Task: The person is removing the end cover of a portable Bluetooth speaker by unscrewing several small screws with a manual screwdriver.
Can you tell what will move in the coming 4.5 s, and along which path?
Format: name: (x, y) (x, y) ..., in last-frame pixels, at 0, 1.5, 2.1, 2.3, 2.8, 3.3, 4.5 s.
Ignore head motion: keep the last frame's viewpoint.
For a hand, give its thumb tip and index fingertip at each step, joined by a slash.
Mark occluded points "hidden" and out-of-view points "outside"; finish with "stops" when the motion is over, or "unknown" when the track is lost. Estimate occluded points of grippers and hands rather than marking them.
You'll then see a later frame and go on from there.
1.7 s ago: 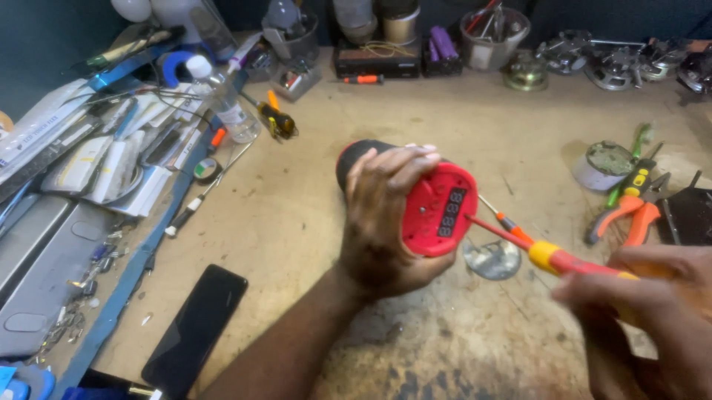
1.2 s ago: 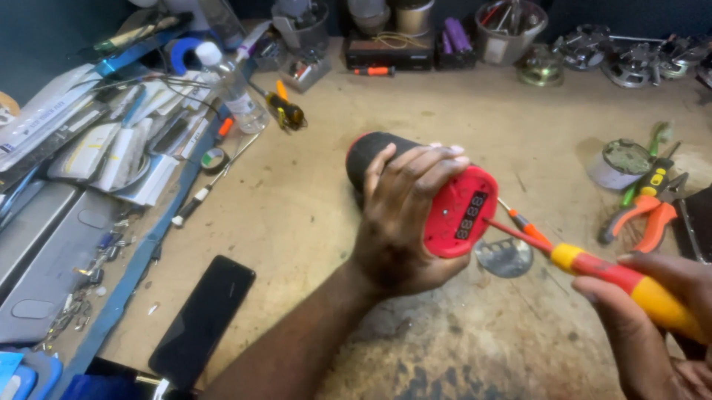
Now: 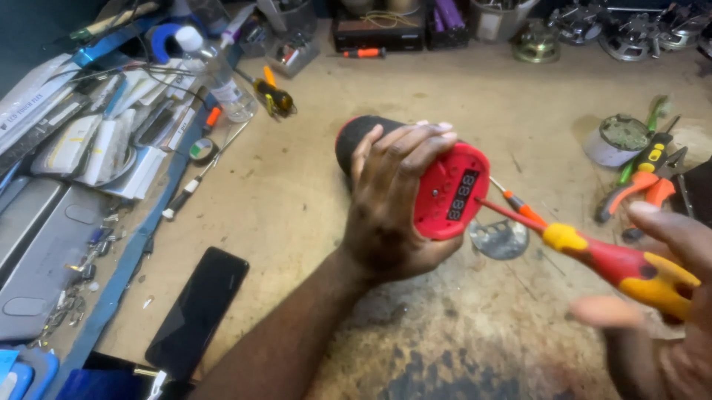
red and yellow screwdriver: (595, 256) (585, 246) (574, 247) (581, 245) (587, 242) (582, 242) hidden
left hand: (470, 221)/(448, 145) (461, 214)/(443, 141) stops
right hand: (598, 280)/(636, 221) (580, 264)/(617, 229) (551, 267)/(606, 229) (585, 270)/(636, 206) (589, 259)/(640, 248) (571, 266)/(630, 233) unknown

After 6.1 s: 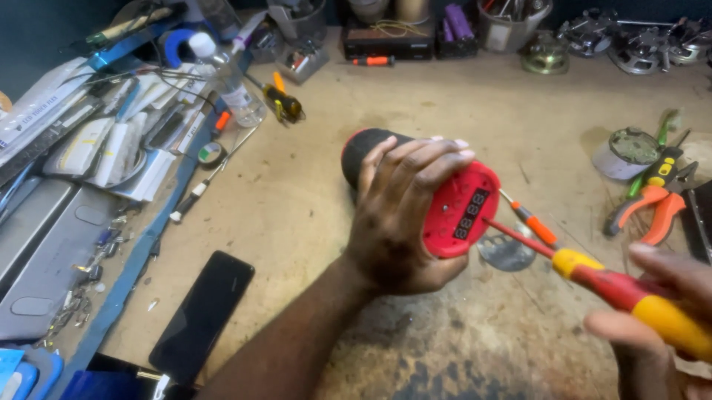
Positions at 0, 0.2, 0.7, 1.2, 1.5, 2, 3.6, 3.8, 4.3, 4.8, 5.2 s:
black cylindrical speaker with red ends: (422, 190) (420, 189) (415, 187) (415, 189) (411, 187) (412, 180) (406, 186) stops
red and yellow screwdriver: hidden (597, 279) (592, 277) (590, 285) (589, 281) (563, 316) (548, 302) (538, 312) (554, 302) stops
left hand: (469, 241)/(463, 160) (466, 238)/(455, 156) (458, 237)/(443, 152) (455, 241)/(451, 157) (452, 237)/(442, 152) (455, 230)/(427, 142) (459, 238)/(429, 148) stops

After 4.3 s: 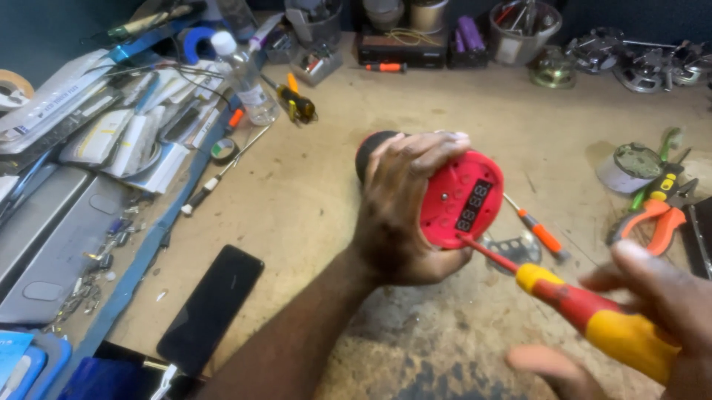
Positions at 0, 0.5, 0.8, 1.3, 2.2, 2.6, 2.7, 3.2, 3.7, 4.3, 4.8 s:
black cylindrical speaker with red ends: (429, 187) (430, 185) (431, 186) (430, 185) (426, 182) (425, 184) (425, 184) (426, 186) (425, 187) (420, 189) (415, 184)
red and yellow screwdriver: (567, 301) (569, 301) (571, 303) (564, 303) (567, 295) (566, 300) (567, 303) (551, 303) (542, 302) (539, 299) (529, 285)
left hand: (477, 237)/(456, 151) (481, 237)/(452, 147) (480, 239)/(455, 151) (482, 236)/(452, 149) (476, 232)/(448, 145) (481, 237)/(451, 147) (485, 246)/(453, 149) (492, 250)/(453, 145) (487, 251)/(453, 150) (484, 254)/(451, 150) (478, 244)/(439, 144)
right hand: (543, 355)/(610, 262) (589, 315)/(589, 295) (548, 296)/(614, 259) (568, 307)/(599, 339) (507, 328)/(645, 243) (512, 325)/(609, 265) (546, 312)/(555, 288) (555, 310)/(590, 331) (534, 332)/(596, 271) (502, 313)/(569, 274) (507, 346)/(573, 307)

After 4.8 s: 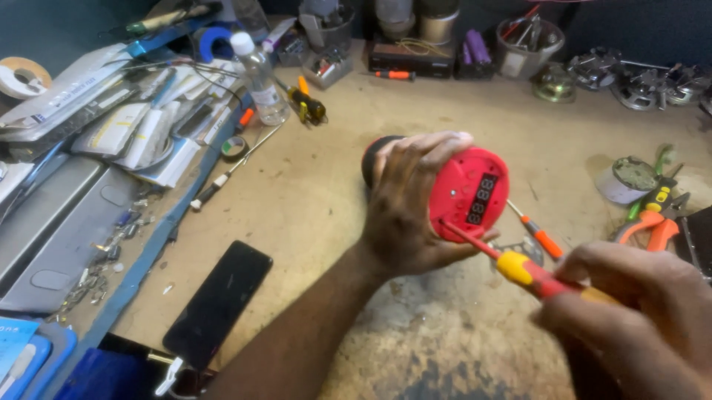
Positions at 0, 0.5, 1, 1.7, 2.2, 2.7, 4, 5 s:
red and yellow screwdriver: (542, 283) (561, 294) (547, 305) (530, 292) (532, 289) (525, 285) hidden (557, 308)
left hand: (495, 243)/(462, 147) (505, 243)/(473, 150) (503, 246)/(476, 155) (498, 233)/(462, 144) (495, 234)/(457, 148) (490, 230)/(455, 149) (507, 229)/(479, 158) (506, 231)/(477, 158)
right hand: (521, 340)/(584, 305) (515, 317)/(593, 261) (519, 304)/(569, 268) (487, 317)/(517, 269) (479, 334)/(574, 246) (487, 316)/(542, 248) unknown

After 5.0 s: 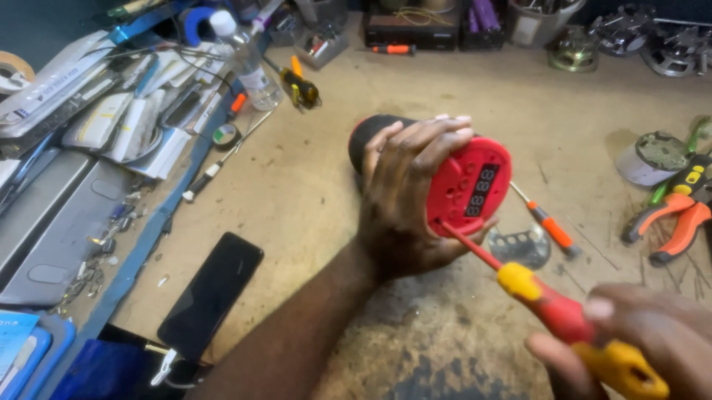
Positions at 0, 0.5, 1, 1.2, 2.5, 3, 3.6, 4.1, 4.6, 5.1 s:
black cylindrical speaker with red ends: (431, 172) (430, 172) (432, 173) (435, 175) (432, 174) (429, 171) (430, 166) (432, 166) (428, 162) (419, 153)
red and yellow screwdriver: (551, 308) (547, 296) (675, 285) (665, 266) (559, 315) (500, 316) (519, 296) (529, 296) (531, 288) (530, 263)
left hand: (496, 221)/(460, 139) (501, 218)/(461, 142) (501, 219)/(453, 141) (502, 220)/(460, 153) (498, 221)/(456, 146) (493, 214)/(455, 135) (498, 202)/(461, 131) (498, 208)/(477, 135) (496, 199)/(475, 133) (475, 182)/(457, 123)
right hand: (540, 319)/(591, 311) (541, 310)/(604, 291) (688, 323)/(683, 284) (673, 297)/(668, 288) (571, 325)/(608, 341) (495, 336)/(532, 351) (505, 308)/(522, 276) (481, 311)/(583, 271) (472, 318)/(545, 268) (549, 278)/(556, 306)

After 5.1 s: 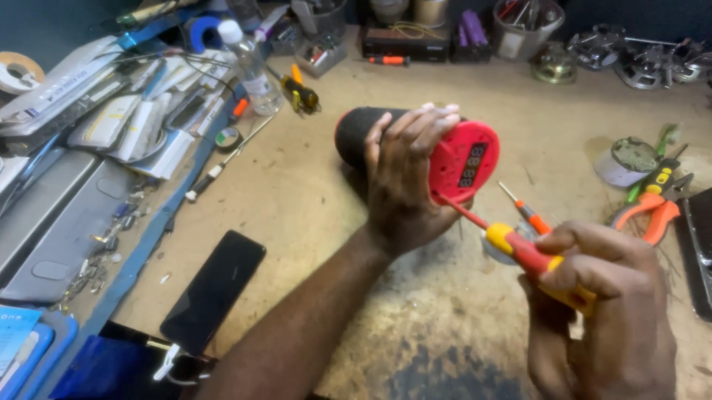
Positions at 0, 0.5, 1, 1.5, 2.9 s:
black cylindrical speaker with red ends: (418, 151) (418, 150) (418, 150) (418, 152) (439, 181)
red and yellow screwdriver: (520, 250) (515, 252) (515, 251) (517, 253) (580, 226)
left hand: (469, 178)/(453, 123) (473, 174)/(453, 125) (473, 175)/(452, 124) (476, 177)/(456, 127) (505, 258)/(508, 196)
right hand: (537, 263)/(543, 287) (525, 255)/(555, 310) (520, 265)/(554, 273) (478, 278)/(568, 230) (559, 250)/(571, 231)

